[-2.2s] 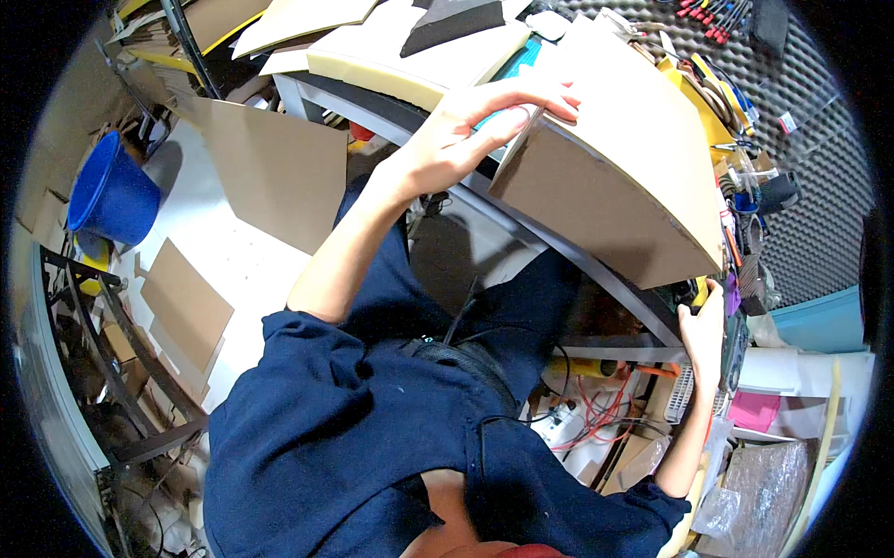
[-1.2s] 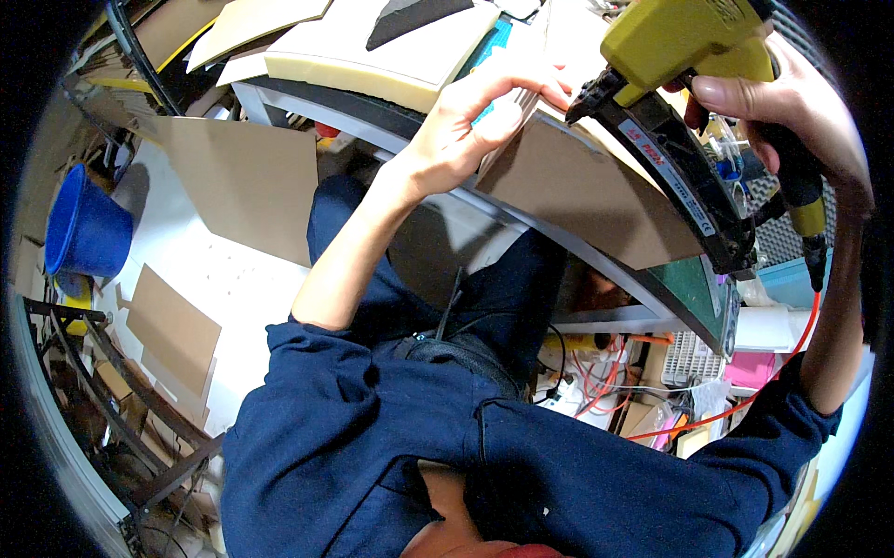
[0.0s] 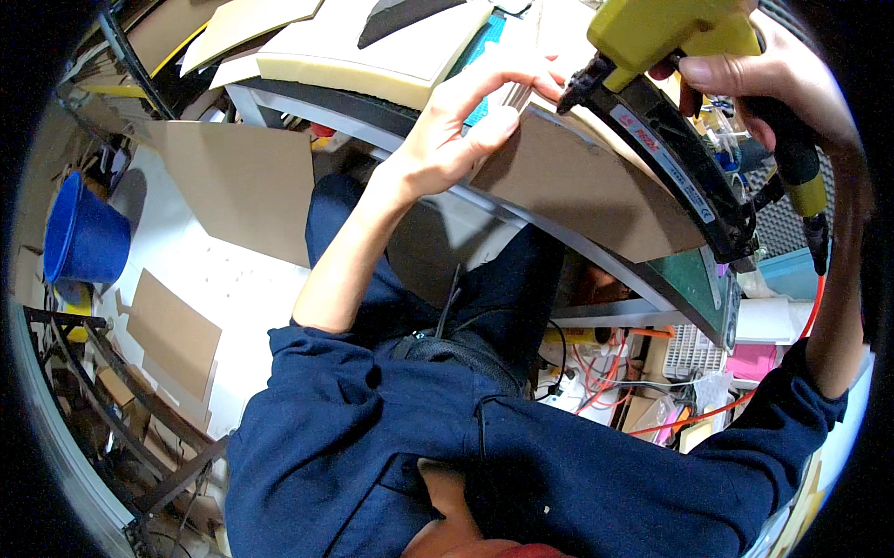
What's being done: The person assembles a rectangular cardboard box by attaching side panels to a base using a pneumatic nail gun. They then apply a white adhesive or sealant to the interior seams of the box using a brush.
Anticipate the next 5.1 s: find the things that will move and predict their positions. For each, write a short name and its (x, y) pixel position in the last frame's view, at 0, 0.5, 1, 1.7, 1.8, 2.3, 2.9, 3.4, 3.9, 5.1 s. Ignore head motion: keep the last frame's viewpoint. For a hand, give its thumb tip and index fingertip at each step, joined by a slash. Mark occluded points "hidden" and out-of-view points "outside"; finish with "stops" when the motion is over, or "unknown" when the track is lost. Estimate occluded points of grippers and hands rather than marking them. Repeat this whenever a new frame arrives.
rectangular cardboard box: (578, 151) (604, 137) (606, 145) (616, 157) (618, 158) (621, 162) (613, 157) (609, 150) (603, 144) (600, 147)
yellow and black pneumatic nail gun: hidden (785, 172) (795, 222) (781, 236) (782, 235) (780, 234) (773, 227) (770, 195) (757, 179) (749, 181)
left hand: (523, 120)/(548, 88) (531, 118)/(548, 95) (517, 106)/(527, 80) (499, 96)/(506, 71) (501, 97)/(508, 74) (505, 103)/(513, 74) (503, 117)/(487, 44) (482, 188)/(516, 172) (447, 153)/(516, 145) (454, 154)/(515, 143)

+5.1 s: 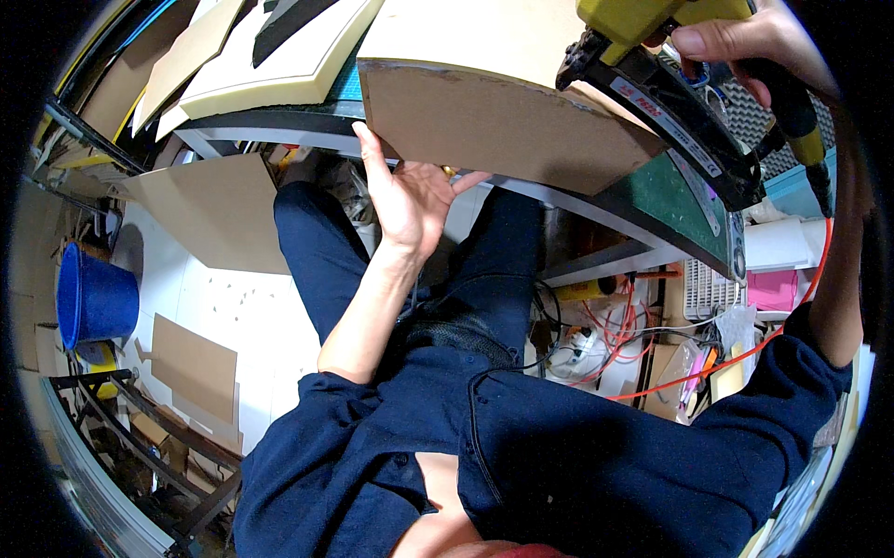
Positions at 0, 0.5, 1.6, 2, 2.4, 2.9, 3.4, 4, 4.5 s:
yellow and black pneumatic nail gun: (677, 53) (677, 51) (629, 10) outside outside outside outside (732, 84) (734, 98)
right hand: (669, 41)/(684, 54) (665, 48)/(677, 53) (619, 7)/(642, 22) outside outside outside outside (726, 92)/(725, 89) (737, 105)/(736, 103)

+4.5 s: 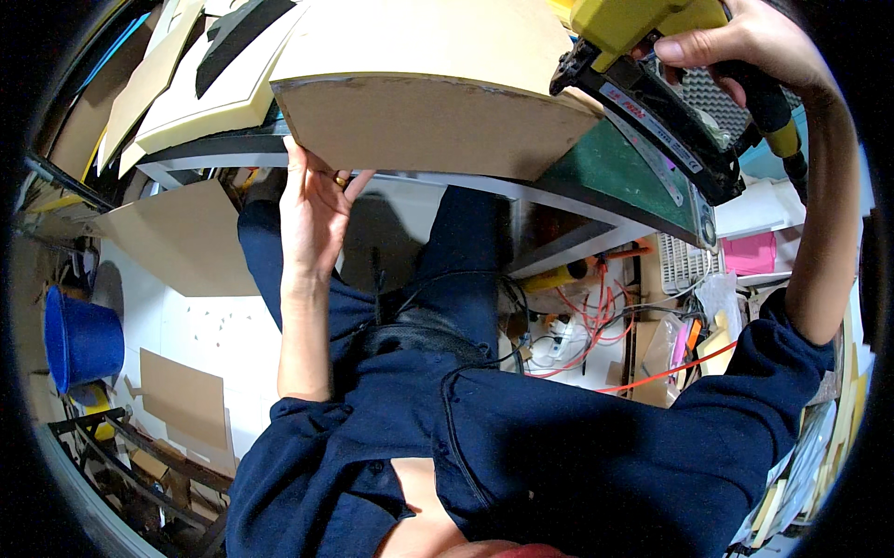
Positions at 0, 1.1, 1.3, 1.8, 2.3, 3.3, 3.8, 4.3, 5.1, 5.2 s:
rectangular cardboard box: (426, 77) (428, 77) (431, 77) (436, 72) (437, 62) outside (429, 76) (398, 63) (435, 61) (435, 61)
yellow and black pneumatic nail gun: (668, 56) (663, 54) (672, 62) (679, 124) (625, 167) (639, 173) stops
left hand: (286, 146)/(331, 124) (286, 146)/(332, 122) (284, 147)/(331, 122) (282, 150)/(332, 121) (357, 205)/(243, 162) unknown
right hand: (667, 59)/(672, 62) (656, 50)/(665, 55) (673, 63)/(683, 60) (672, 146)/(687, 138) (624, 172)/(633, 138) (630, 240)/(655, 225) (610, 270)/(609, 267) (605, 255)/(611, 250) (604, 245)/(612, 243) (593, 262)/(600, 259)

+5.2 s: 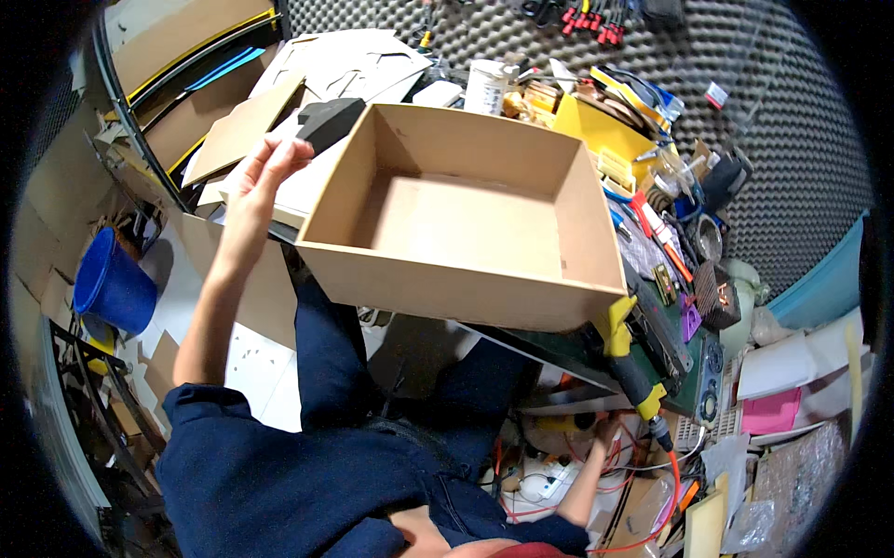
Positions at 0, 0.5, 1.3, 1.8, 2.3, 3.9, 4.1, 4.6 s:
rectangular cardboard box: (465, 219) (465, 219) (465, 219) (462, 208) (464, 204) (481, 215) stops
wooden-handled glue brush: hidden hidden (523, 67) (527, 50) (524, 49) (612, 365) (559, 374) (533, 367)
left hand: (293, 146)/(312, 145) (282, 210)/(294, 214) (340, 283)/(339, 196) (359, 282)/(363, 227) (360, 279)/(361, 226) (463, 337)/(434, 282) (455, 336)/(432, 282) (452, 333)/(429, 287)
right hand: (603, 415)/(612, 412) (572, 457)/(564, 470) (521, 60)/(541, 65) (530, 29)/(536, 34) (534, 26)/(537, 33) (647, 423)/(650, 405) (568, 423)/(608, 412) (540, 412)/(586, 402)

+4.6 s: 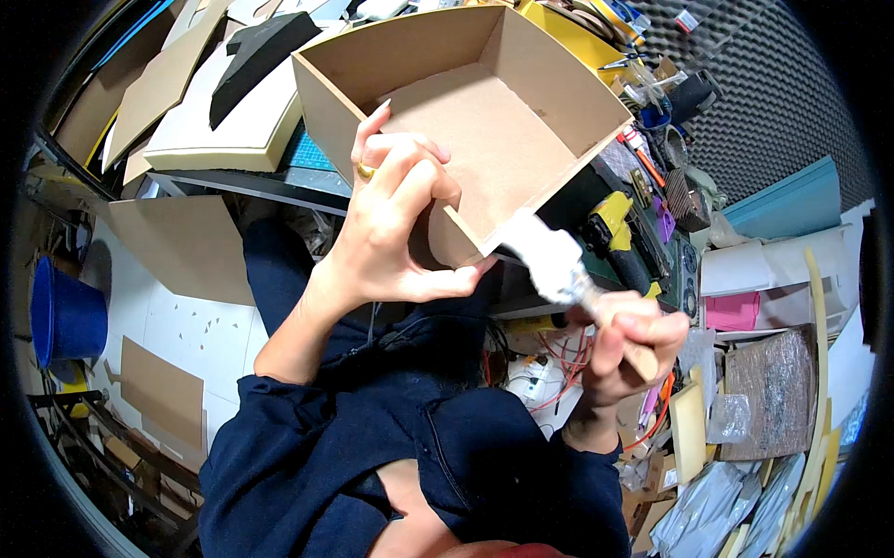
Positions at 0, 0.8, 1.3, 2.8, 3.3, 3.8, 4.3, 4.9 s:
rectangular cardboard box: (468, 119) (502, 119) (512, 156) (493, 143) (476, 137) (478, 135) (520, 148) (458, 136)
wooden-handled glue brush: (576, 286) (646, 245) (641, 252) (628, 268) (628, 271) (630, 275) (635, 278) (664, 214)
left hand: (472, 259)/(444, 211) (492, 230)/(479, 214) (551, 164)/(520, 141) (620, 161)/(531, 152) (594, 158)/(533, 138) (595, 164)/(548, 153) (615, 50)/(577, 28) (396, 246)/(420, 229)
right hand: (596, 332)/(633, 316) (682, 280)/(669, 285) (673, 291)/(660, 294) (652, 304)/(646, 306) (650, 305)/(643, 309) (649, 309)/(644, 312) (647, 316)/(655, 306) (708, 238)/(690, 237)

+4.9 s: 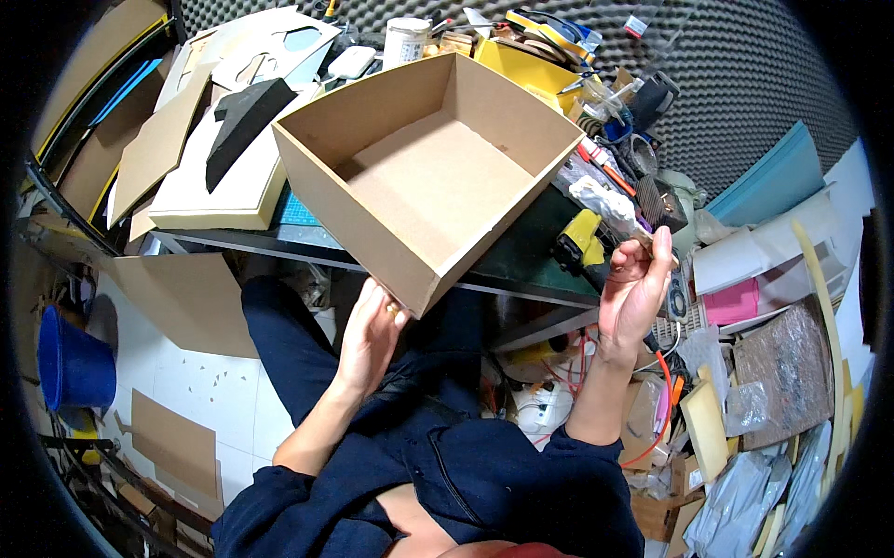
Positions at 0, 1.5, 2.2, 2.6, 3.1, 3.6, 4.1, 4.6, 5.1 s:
rectangular cardboard box: (426, 181) (427, 188) (417, 179) (427, 172) (427, 170) (426, 169) (427, 169) (427, 168) (437, 167)
wooden-handled glue brush: (624, 220) (442, 11) (629, 221) (621, 243) (565, 239) (546, 266) (605, 201) (638, 219) (645, 243)
left hand: (378, 288)/(400, 271) (377, 282)/(375, 258) (433, 307)/(360, 189) (409, 276)/(372, 199) (411, 276)/(372, 199) (408, 274)/(371, 200) (405, 270)/(368, 200) (364, 273)/(345, 182) (388, 223)/(376, 206)
right hand: (671, 234)/(654, 237) (452, 6)/(445, 3) (674, 247)/(664, 221) (657, 271)/(652, 252) (584, 270)/(597, 251) (569, 278)/(584, 263) (615, 218)/(620, 214) (659, 247)/(659, 235) (669, 276)/(666, 264)

